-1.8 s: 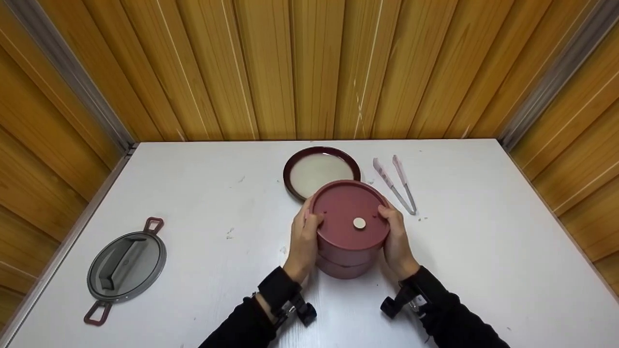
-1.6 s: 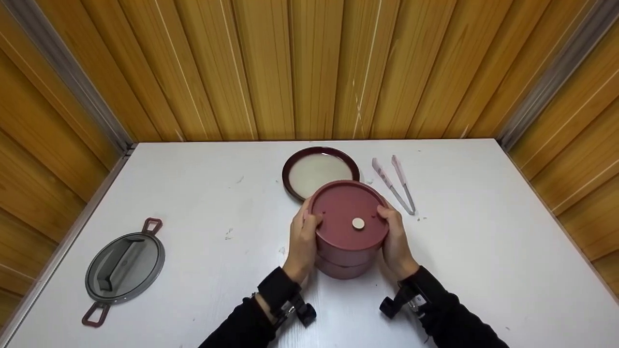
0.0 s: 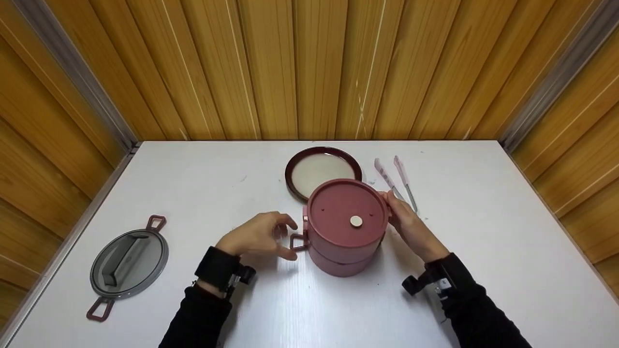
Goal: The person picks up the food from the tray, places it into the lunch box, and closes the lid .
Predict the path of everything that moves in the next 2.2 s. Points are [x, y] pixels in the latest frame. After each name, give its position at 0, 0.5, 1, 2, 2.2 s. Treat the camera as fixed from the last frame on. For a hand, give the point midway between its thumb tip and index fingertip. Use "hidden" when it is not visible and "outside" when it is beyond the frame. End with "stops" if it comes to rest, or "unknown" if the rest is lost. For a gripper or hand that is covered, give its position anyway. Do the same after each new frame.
left hand: [301, 248] [292, 249] [301, 243] [318, 229] [317, 220]

